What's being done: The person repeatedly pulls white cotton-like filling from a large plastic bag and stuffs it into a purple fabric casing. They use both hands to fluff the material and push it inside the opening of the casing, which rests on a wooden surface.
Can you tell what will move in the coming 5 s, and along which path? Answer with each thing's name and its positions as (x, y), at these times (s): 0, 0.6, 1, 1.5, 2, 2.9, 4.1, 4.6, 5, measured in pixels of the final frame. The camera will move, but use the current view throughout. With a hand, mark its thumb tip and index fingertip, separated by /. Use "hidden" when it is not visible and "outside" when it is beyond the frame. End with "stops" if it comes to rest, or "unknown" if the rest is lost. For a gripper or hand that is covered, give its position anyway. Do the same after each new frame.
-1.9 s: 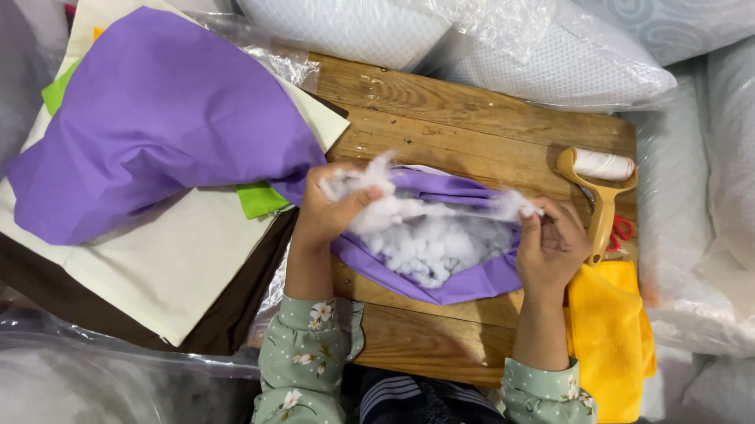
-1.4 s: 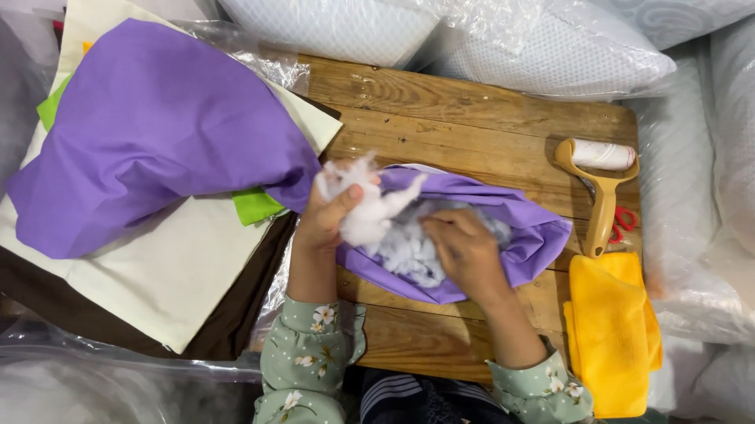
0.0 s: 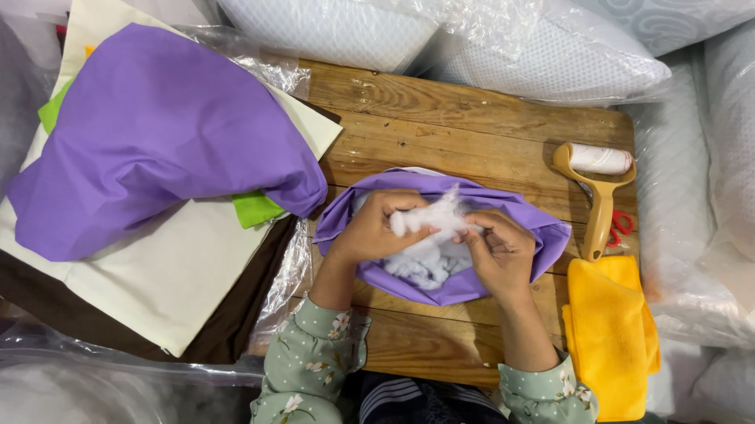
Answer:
clump of white filling: (431, 219) (340, 199) (403, 209) (430, 233) (421, 221) (367, 194) (444, 217) (444, 229) (380, 204)
left hand: (437, 229)/(432, 224) (356, 207)/(340, 189) (409, 218)/(410, 202) (435, 254)/(434, 241) (400, 215)/(406, 209) (373, 196)/(368, 184) (440, 230)/(438, 196) (433, 231)/(437, 221) (378, 205)/(369, 193)
right hand: (459, 227)/(461, 220) (481, 235)/(489, 230) (438, 250)/(442, 233) (428, 244)/(433, 218) (468, 220)/(469, 219) (390, 219)/(392, 216) (472, 216)/(469, 213) (463, 222)/(464, 221) (541, 205)/(550, 209)

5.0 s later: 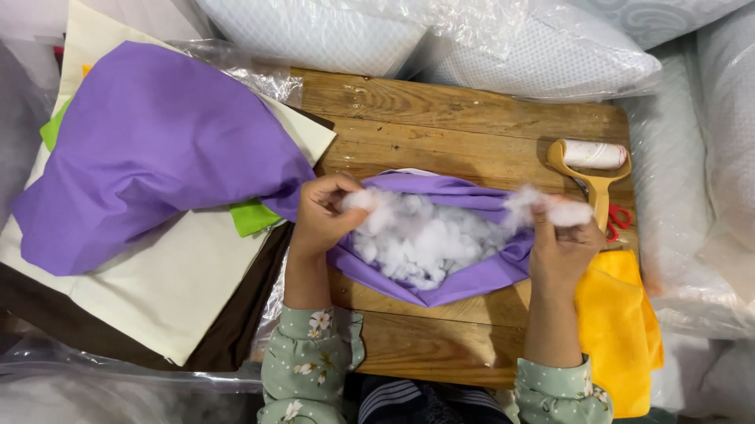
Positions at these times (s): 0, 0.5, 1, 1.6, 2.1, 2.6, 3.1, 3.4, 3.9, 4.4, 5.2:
purple fabric casing: (432, 240) (432, 240) (432, 240) (432, 240) (432, 240) (432, 240) (424, 232) (425, 232) (428, 232) (430, 232) (447, 244)
clump of white filling: (375, 208) (397, 212) (406, 214) (443, 232) (440, 225) (433, 233) hidden hidden hidden hidden hidden
left hand: (373, 211)/(364, 199) (405, 222)/(401, 202) (409, 216)/(405, 194) (447, 246)/(448, 209) (422, 230)/(419, 224) (438, 247)/(446, 219) (396, 220)/(398, 193) (405, 249)/(409, 216) (406, 246)/(409, 234) (414, 233)/(420, 211) (388, 249)/(391, 214)
right hand: (536, 204)/(545, 207) (473, 237)/(449, 220) (435, 260)/(427, 257) (459, 227)/(459, 220) (480, 216)/(479, 215) (444, 241)/(438, 240) (458, 227)/(456, 210) (429, 264)/(430, 235) (410, 264)/(404, 250) (444, 249)/(431, 226) (470, 289)/(478, 234)

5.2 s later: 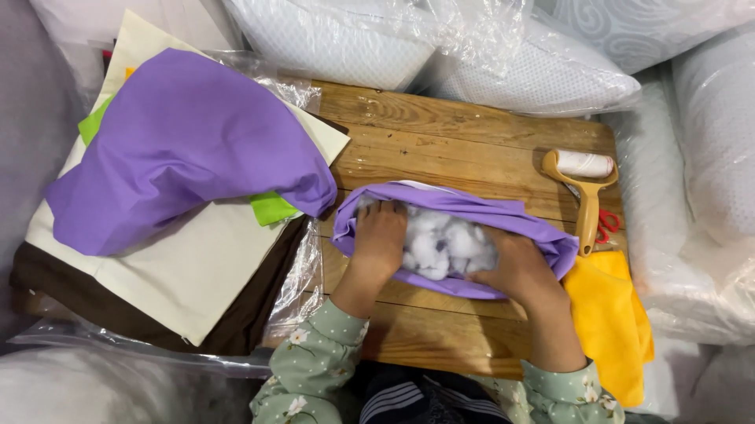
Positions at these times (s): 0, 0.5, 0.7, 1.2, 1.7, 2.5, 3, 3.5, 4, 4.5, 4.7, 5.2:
purple fabric casing: (451, 240) (453, 260) (452, 266) (454, 259) (454, 251) stops
clump of white filling: hidden hidden hidden hidden hidden hidden hidden outside (307, 295) (463, 230) (437, 213) (423, 221)
left hand: (395, 244)/(398, 212) (419, 269)/(412, 251) (420, 274)/(418, 261) (418, 279)/(414, 257) (398, 317)/(395, 309) outside outside outside outside (439, 353)/(403, 263) (482, 248)/(470, 182) (446, 245)/(444, 219)
right hand: (472, 279)/(480, 229) (452, 288)/(448, 281) (465, 284)/(461, 271) (442, 280)/(438, 249) (439, 293)/(431, 282) outside outside outside (315, 318)/(340, 307) (453, 243)/(478, 248) (429, 245)/(447, 241) (439, 255)/(456, 220)

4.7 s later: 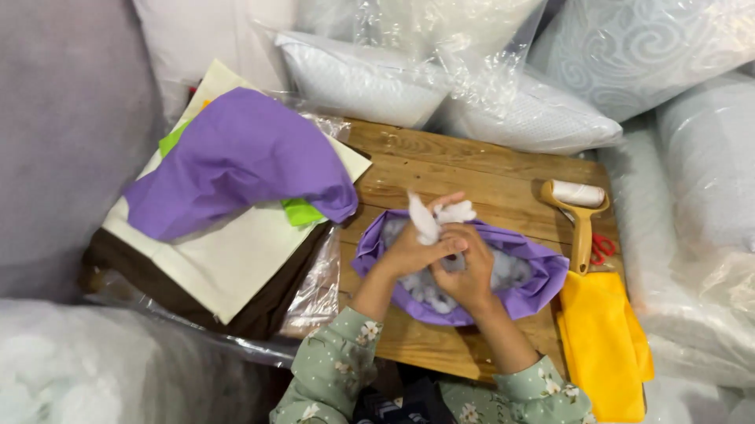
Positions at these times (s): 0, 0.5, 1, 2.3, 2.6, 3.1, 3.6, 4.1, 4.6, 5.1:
clump of white filling: (434, 218) (423, 227) (406, 237) (432, 249) (434, 250) (384, 232) (419, 228) (419, 238) (414, 229) (426, 235)
left hand: (471, 247)/(463, 194) (442, 247)/(442, 226) (426, 246)/(415, 240) (442, 263)/(453, 242) (443, 260)/(447, 255) (394, 222)/(415, 217) (427, 234)/(438, 218) (428, 246)/(427, 235) (423, 238)/(433, 221) (431, 242)/(444, 217)
right hand: (427, 245)/(442, 242) (435, 255)/(451, 225) (459, 249)/(468, 249) (436, 258)/(452, 223) (455, 245)/(456, 244) (468, 241)/(476, 237) (463, 253)/(455, 241) (474, 235)/(475, 233) (477, 229)/(468, 223) (454, 242)/(455, 230)

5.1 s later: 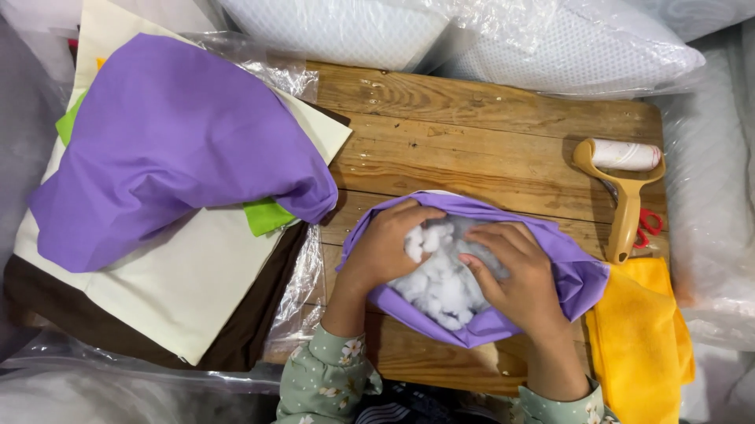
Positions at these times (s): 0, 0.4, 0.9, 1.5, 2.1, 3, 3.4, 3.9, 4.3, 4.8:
clump of white filling: (425, 241) (433, 248) (424, 248) (401, 232) (367, 232) (441, 253) (442, 249) (430, 239) (399, 235) (433, 247)
left hand: (432, 250)/(448, 217) (450, 254)/(455, 241) (439, 261)/(437, 249) (417, 240)/(417, 224) (383, 243)/(377, 217) (447, 265)/(454, 246) (459, 274)/(463, 220) (442, 242)/(445, 238) (427, 248)/(422, 231) (428, 254)/(432, 247)
right hand: (463, 255)/(463, 238) (467, 251)/(461, 245) (501, 247)/(498, 244) (550, 237)/(552, 234) (520, 248)/(545, 250) (473, 254)/(470, 251) (470, 257)/(475, 238) (504, 248)/(499, 247) (486, 260)/(495, 240) (465, 272)/(452, 260)

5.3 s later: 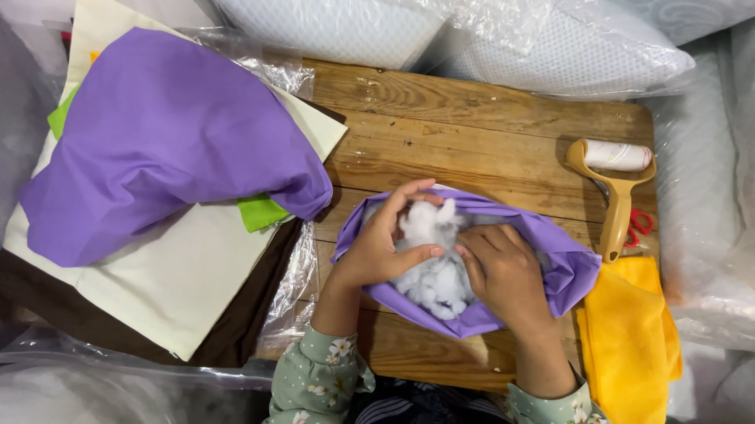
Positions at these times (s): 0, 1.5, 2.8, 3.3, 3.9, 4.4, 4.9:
clump of white filling: (427, 224) (443, 237) (430, 234) (441, 245) (432, 230) (417, 243) (447, 254)
left hand: (440, 253)/(432, 182) (445, 241)/(445, 223) (432, 239)/(431, 212) (452, 257)/(449, 237) (410, 236)/(401, 226) (408, 243)/(402, 229) (442, 255)/(435, 248)
right hand: (458, 246)/(456, 239) (479, 257)/(499, 211) (459, 251)/(455, 255) (451, 254)/(457, 237) (561, 217)/(562, 217) (480, 293)/(483, 265) (469, 257)/(467, 259)

